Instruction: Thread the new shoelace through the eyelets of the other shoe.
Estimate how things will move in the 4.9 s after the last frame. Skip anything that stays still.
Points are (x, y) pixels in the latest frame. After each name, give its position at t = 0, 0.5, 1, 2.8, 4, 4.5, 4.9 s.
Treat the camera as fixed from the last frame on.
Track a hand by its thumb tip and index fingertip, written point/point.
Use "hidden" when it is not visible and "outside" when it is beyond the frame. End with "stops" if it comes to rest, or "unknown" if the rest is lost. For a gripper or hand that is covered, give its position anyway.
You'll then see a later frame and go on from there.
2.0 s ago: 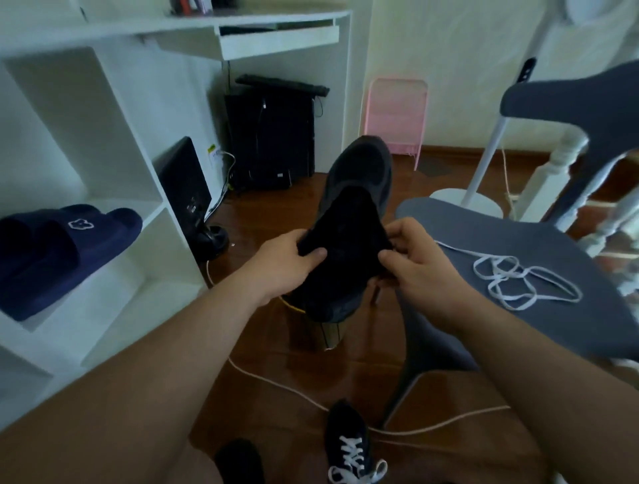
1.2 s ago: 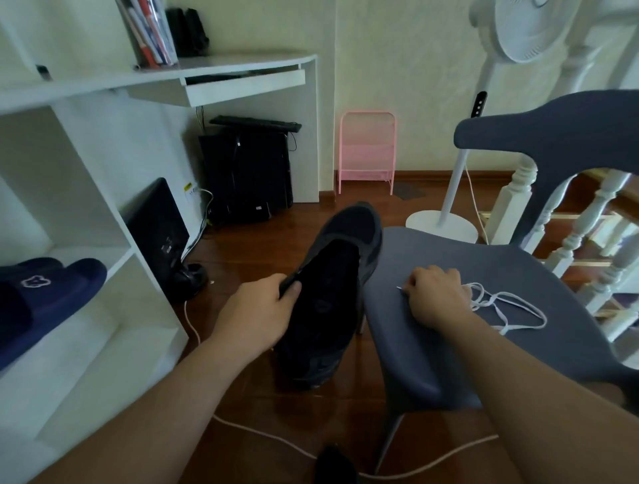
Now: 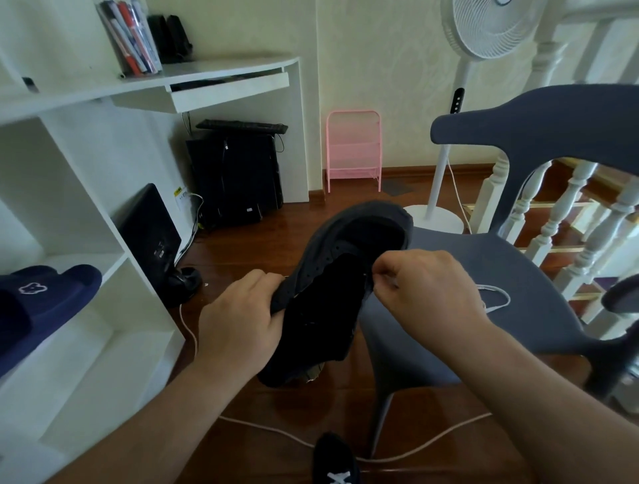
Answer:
black shoe: (329, 289) (337, 301) (334, 315) (316, 354) (324, 335) (329, 331) (333, 322)
white shoelace: (485, 295) (472, 300) (457, 300) (446, 315) stops
left hand: (287, 295)/(284, 294) (296, 299)/(293, 311) (310, 298)/(304, 302) (310, 307)/(304, 298) (314, 271)/(311, 269) (320, 272)/(317, 264) (324, 278)/(324, 263)
right hand: (376, 265)/(372, 271) (372, 288)/(357, 270) (370, 288)/(363, 288) (301, 319)/(296, 316) (325, 276)/(319, 271) (330, 275)/(327, 278) (335, 268)/(333, 269)

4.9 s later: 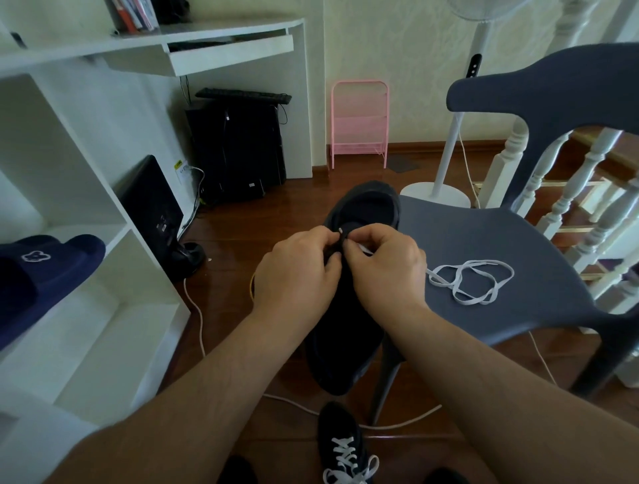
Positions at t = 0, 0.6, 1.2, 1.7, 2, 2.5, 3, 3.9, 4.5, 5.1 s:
black shoe: (345, 291) (343, 278) (351, 290) (344, 272) (355, 277) (325, 275) (328, 285) (241, 252) (275, 284) (303, 252)
white shoelace: (465, 280) (459, 280) (462, 279) (453, 272) (351, 232) (335, 231) (332, 239) (245, 193) (270, 229) (296, 201)
left hand: (336, 246)/(336, 232) (327, 244)/(332, 210) (326, 252)/(340, 216) (324, 232)/(323, 210) (204, 205)/(198, 193) (308, 240)/(288, 247) (312, 230)/(304, 261) (185, 278)/(190, 292) (248, 233)/(245, 239) (227, 235)/(226, 251)
right hand: (348, 237)/(346, 237) (350, 239)/(350, 199) (343, 242)/(357, 207) (374, 247)/(379, 257) (392, 252)/(399, 266) (356, 252)/(366, 265) (345, 246)/(358, 255) (265, 194)/(275, 224) (288, 224)/(302, 250) (323, 193)/(334, 221)

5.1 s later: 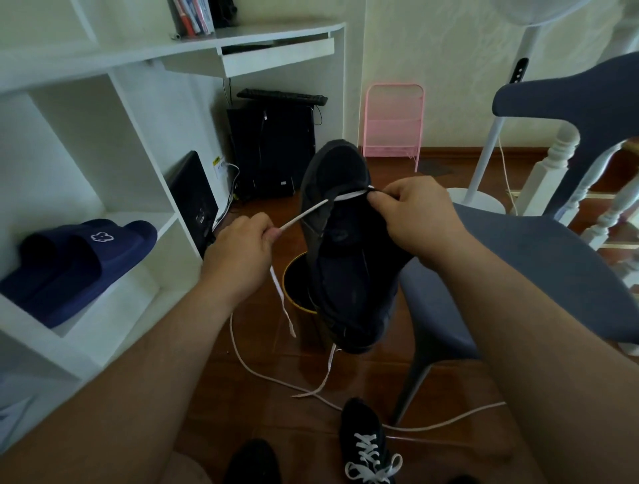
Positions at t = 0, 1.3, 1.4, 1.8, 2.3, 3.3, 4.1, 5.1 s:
black shoe: (347, 247) (335, 231) (338, 235) (355, 238) (357, 231) (337, 235) (320, 247) (351, 280)
white shoelace: (341, 198) (334, 176) (340, 181) (348, 185) (359, 177) (341, 195) (333, 206) (357, 252)
left hand: (275, 227)/(274, 241) (305, 185)/(304, 187) (309, 193)/(309, 197) (258, 199)/(262, 208) (290, 203)/(300, 205) (308, 212)/(300, 213) (289, 213)/(282, 223) (354, 245)/(340, 277)
right hand: (371, 190)/(379, 218) (364, 173)/(377, 206) (366, 176)/(377, 208) (389, 181)/(398, 213) (391, 175)/(397, 208) (361, 200)/(369, 214) (387, 215)/(389, 226) (360, 254)/(357, 256)

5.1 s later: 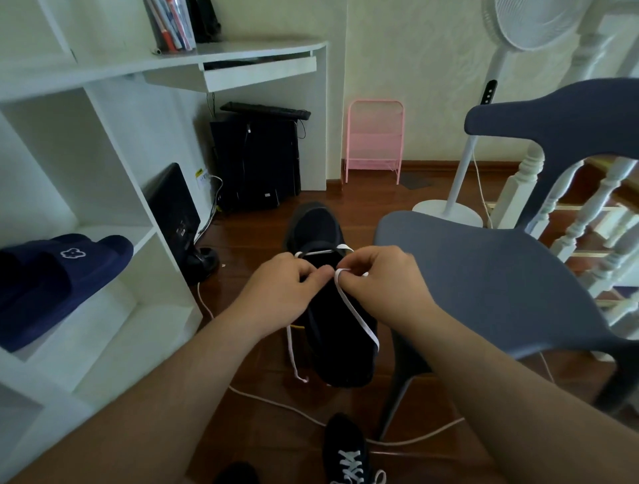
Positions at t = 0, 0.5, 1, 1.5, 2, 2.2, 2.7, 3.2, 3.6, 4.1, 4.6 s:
black shoe: (329, 295) (342, 315) (339, 317) (332, 299) (344, 313) (335, 304) (314, 297) (307, 295) (309, 294) (318, 315) (331, 320)
white shoelace: (334, 267) (334, 281) (328, 283) (338, 263) (339, 271) (329, 266) (314, 271) (329, 258) (345, 259) (339, 250) (339, 261)
left hand: (332, 260)/(319, 292) (337, 291)/(339, 300) (333, 287)/(326, 309) (329, 260)/(321, 289) (341, 284)/(331, 304) (326, 271)/(328, 289) (307, 271)/(300, 293) (273, 293)/(305, 273) (281, 270)/(298, 251) (301, 265)/(318, 271) (318, 271)/(331, 271)
right hand: (338, 270)/(335, 272) (332, 277)/(329, 282) (334, 282)/(324, 253) (345, 257)/(353, 225) (339, 248)/(350, 225) (333, 264)/(345, 248) (330, 328)/(329, 322) (486, 169)/(463, 179) (399, 212)/(384, 226) (344, 247)/(339, 261) (345, 258)/(343, 270)

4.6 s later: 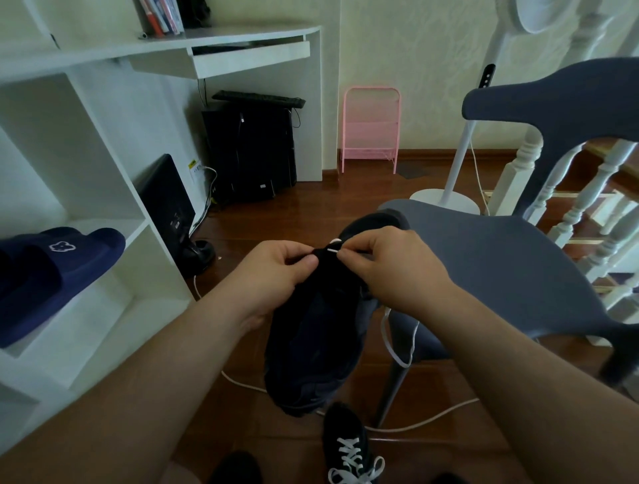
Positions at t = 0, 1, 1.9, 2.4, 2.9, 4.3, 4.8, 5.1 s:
black shoe: (327, 309) (357, 291) (356, 259) (344, 263) (350, 266) (352, 254) (339, 273) (326, 297)
white shoelace: (334, 250) (342, 231) (330, 223) (332, 229) (326, 234) (317, 232) stops
left hand: (313, 260)/(327, 259) (335, 265)/(345, 219) (220, 203)/(215, 191) (311, 232)/(315, 241) (268, 266)/(259, 269) (274, 272)/(265, 282) (279, 204)/(295, 204) (301, 179)/(342, 194)
right hand: (341, 246)/(339, 258) (342, 240)/(349, 241) (379, 223)/(395, 252) (365, 227)/(376, 248) (374, 227)/(389, 255) (390, 218)/(390, 244) (363, 234)/(363, 215) (322, 257)/(312, 248)

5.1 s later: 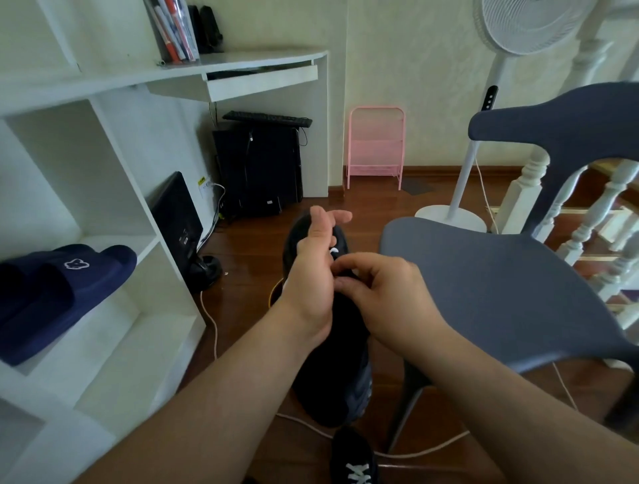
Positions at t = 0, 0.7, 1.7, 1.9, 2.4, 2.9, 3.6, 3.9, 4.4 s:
black shoe: (339, 319) (339, 328) (362, 318) (356, 312) (365, 327) (370, 337) (344, 333) (356, 318) (337, 280)
white shoelace: (333, 252) (331, 328) (347, 266) (342, 262) (311, 327) (296, 353) (327, 275) (334, 266) (342, 231)
left hand: (317, 204)/(356, 217) (319, 213)/(349, 225) (341, 316)/(339, 308) (330, 303)/(329, 306) (337, 260)/(349, 258) (350, 271)/(348, 281) (350, 266)/(348, 271) (351, 279)/(326, 266) (308, 251)/(300, 276)
right hand: (335, 278)/(325, 269) (347, 268)/(341, 268) (366, 271)/(371, 250) (360, 271)/(373, 247) (378, 282)/(358, 276) (375, 287)/(348, 278) (361, 286)/(342, 259) (382, 275)/(364, 257) (381, 255)/(369, 251)

